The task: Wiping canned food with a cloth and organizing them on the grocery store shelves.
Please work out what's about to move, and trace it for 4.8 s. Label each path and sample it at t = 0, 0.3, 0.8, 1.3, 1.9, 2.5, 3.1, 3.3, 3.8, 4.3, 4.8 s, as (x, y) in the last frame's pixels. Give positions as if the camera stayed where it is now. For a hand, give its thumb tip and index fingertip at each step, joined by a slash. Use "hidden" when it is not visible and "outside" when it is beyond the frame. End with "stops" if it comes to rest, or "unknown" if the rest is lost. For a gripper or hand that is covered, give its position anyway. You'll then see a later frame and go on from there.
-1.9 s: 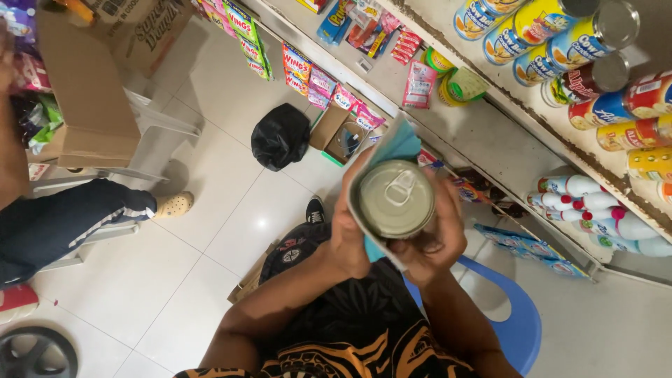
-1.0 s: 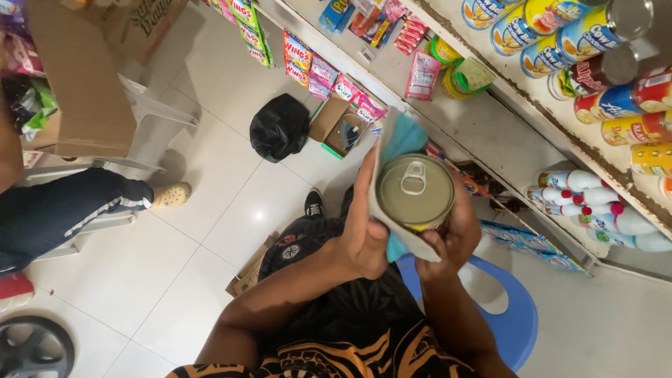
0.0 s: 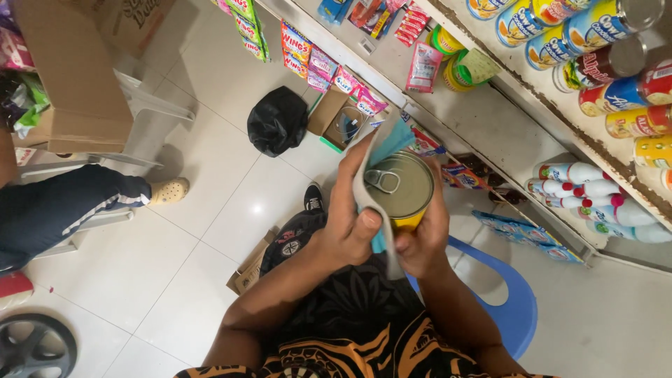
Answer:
yellow Argentina corned beef can: (400, 190) (401, 199) (406, 205) (397, 196) (399, 196) (432, 179) (421, 178) (436, 170) (438, 178) (449, 175) (431, 196)
grey and blue cloth: (372, 185) (370, 182) (376, 183) (367, 179) (369, 179) (397, 179) (388, 179) (396, 166) (403, 165) (413, 171) (397, 187)
left hand: (373, 220)/(378, 137) (359, 229)/(377, 138) (362, 233)/(382, 134) (353, 224)/(364, 132) (355, 216)/(366, 130) (407, 216)/(395, 138) (394, 213)/(389, 132) (367, 211)/(388, 127) (410, 206)/(404, 132) (376, 208)/(410, 134) (417, 237)/(405, 144)
right hand: (395, 241)/(401, 160) (425, 228)/(408, 162) (437, 229)/(417, 168) (416, 238)/(413, 163) (400, 232)/(410, 159) (422, 218)/(471, 158) (403, 221)/(451, 155) (417, 210)/(466, 148) (418, 221)/(475, 154) (424, 214)/(482, 153) (428, 243)/(456, 174)

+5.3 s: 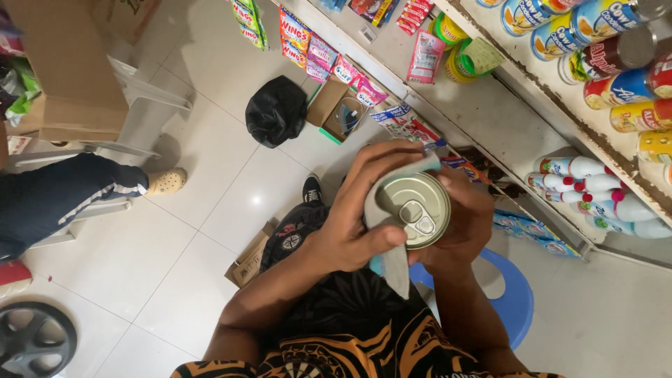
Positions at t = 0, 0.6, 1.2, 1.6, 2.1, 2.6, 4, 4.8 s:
yellow Argentina corned beef can: (414, 209) (418, 206) (414, 193) (417, 183) (415, 181) (401, 190) (431, 176) (463, 169)
grey and blue cloth: (382, 215) (390, 200) (382, 192) (381, 191) (380, 185) (368, 176) (395, 178) (426, 153)
left hand: (409, 242)/(418, 153) (382, 214)/(406, 138) (378, 212)/(402, 134) (377, 213)/(394, 125) (386, 201)/(393, 128) (354, 198)/(379, 111) (436, 224)/(412, 126) (411, 192)/(434, 137)
right hand: (397, 261)/(447, 185) (389, 253)/(441, 182) (395, 245)/(437, 169) (407, 237)/(456, 160) (403, 228)/(449, 156) (379, 237)/(437, 166) (443, 217)/(451, 155) (518, 176)/(483, 143)

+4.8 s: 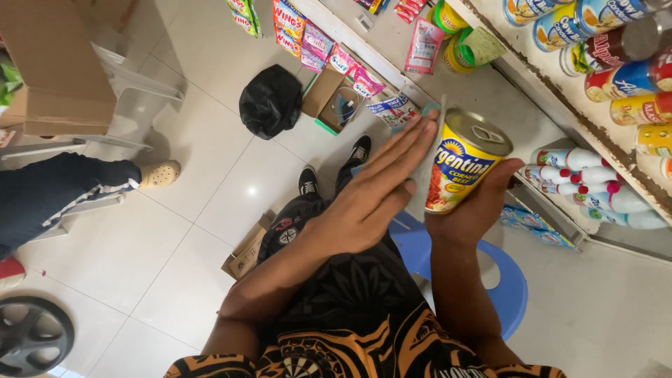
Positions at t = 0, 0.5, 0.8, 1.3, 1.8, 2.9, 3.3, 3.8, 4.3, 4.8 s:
yellow Argentina corned beef can: (462, 163) (454, 161) (410, 190) (408, 215) (411, 210) (475, 180) (439, 183) (452, 175) stops
grey and blue cloth: (425, 147) (417, 180) (380, 172) (387, 181) (390, 176) (403, 159) (396, 162) (427, 153) (415, 136) (419, 142)
left hand: (410, 188)/(434, 130) (415, 188)/(421, 118) (350, 159)/(407, 123) (343, 154)/(417, 130) (352, 157)/(415, 122) (416, 157)/(404, 138) (413, 149)/(421, 139) (392, 178)/(430, 146) (389, 157)/(411, 141) (405, 173)/(432, 149)
right hand: (518, 170)/(484, 136) (483, 190)/(463, 161) (406, 242)/(436, 162) (383, 260)/(420, 180) (392, 258)/(424, 173) (534, 173)/(485, 137) (464, 199)/(470, 153) (500, 198)/(493, 147) (485, 201)/(488, 152) (480, 206)/(493, 155)

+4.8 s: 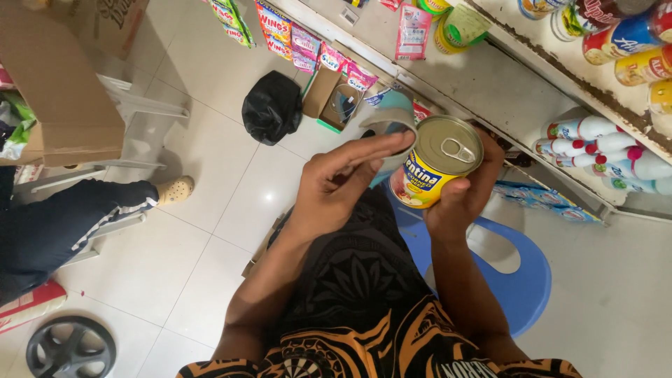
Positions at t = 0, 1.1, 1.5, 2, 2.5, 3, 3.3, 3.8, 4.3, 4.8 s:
yellow Argentina corned beef can: (435, 162) (432, 162) (420, 168) (393, 167) (380, 157) (381, 155) (374, 152) (377, 141) (382, 143) (370, 155)
grey and blue cloth: (390, 128) (392, 164) (390, 175) (374, 173) (349, 172) (356, 176) (349, 174) (368, 167) (358, 175) (351, 181)
left hand: (382, 161)/(402, 133) (410, 187)/(391, 136) (393, 192)/(397, 117) (347, 169)/(385, 115) (337, 170)/(375, 106) (339, 168)/(366, 106) (332, 169)/(353, 103) (353, 159)/(347, 99) (344, 171)/(358, 105) (377, 216)/(345, 115)
right hand: (462, 187)/(475, 132) (457, 199)/(449, 139) (428, 213)/(450, 143) (385, 210)/(411, 143) (370, 202)/(404, 123) (412, 188)/(406, 130) (365, 194)/(396, 130) (389, 168)/(392, 124) (379, 185)/(409, 126) (387, 167)/(387, 126)

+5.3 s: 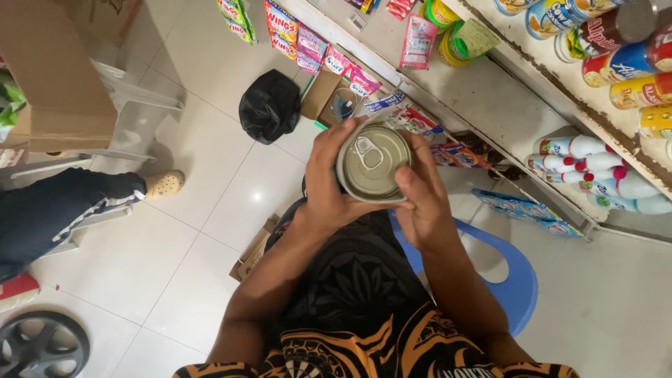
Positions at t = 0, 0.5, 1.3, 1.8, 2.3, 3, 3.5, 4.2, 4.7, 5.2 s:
yellow Argentina corned beef can: (376, 163) (395, 189) (401, 164) (394, 163) (387, 180) (391, 188) (383, 170) (380, 170) (398, 186) (395, 226)
grey and blue cloth: (350, 184) (364, 195) (373, 176) (364, 174) (356, 189) (355, 198) (354, 183) (351, 180) (368, 194) (358, 231)
left hand: (407, 200)/(351, 124) (413, 229)/(400, 145) (423, 197)/(392, 121) (417, 196)/(382, 128) (403, 217)/(380, 140) (401, 227)/(389, 144) (400, 200)/(371, 128) (388, 201)/(370, 128) (408, 211)/(395, 139) (389, 272)/(410, 178)
right hand: (396, 164)/(388, 131) (406, 189)/(396, 155) (418, 173)/(418, 156) (426, 170)/(396, 144) (416, 172)/(386, 141) (412, 194)/(387, 163) (411, 171)/(378, 155) (394, 185)/(367, 163) (432, 170)/(390, 165) (435, 214)/(389, 212)

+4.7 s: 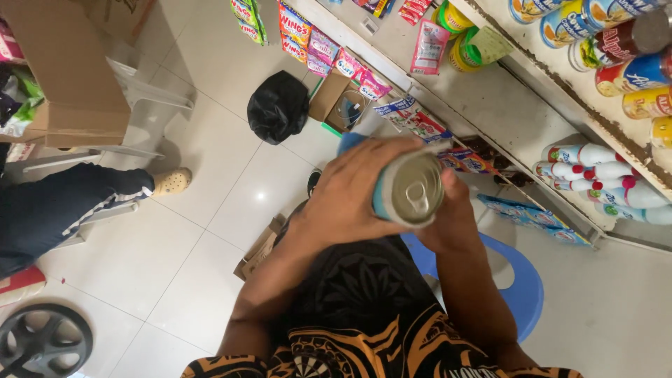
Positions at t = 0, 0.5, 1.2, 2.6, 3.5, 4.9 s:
yellow Argentina corned beef can: (414, 189) (411, 230) (402, 180) (386, 166) (392, 173) (414, 188)
grey and blue cloth: (384, 196) (375, 234) (370, 190) (363, 186) (360, 182) (354, 150)
left hand: (423, 215)/(414, 143) (404, 275)/(429, 182) (419, 216)/(396, 133) (417, 205)/(384, 122) (423, 223)/(398, 127) (302, 150)/(339, 148)
right hand: (448, 174)/(404, 168) (450, 218)/(403, 215) (430, 179)/(395, 169) (398, 217)/(402, 156) (378, 212)/(410, 159) (400, 234)/(423, 187)

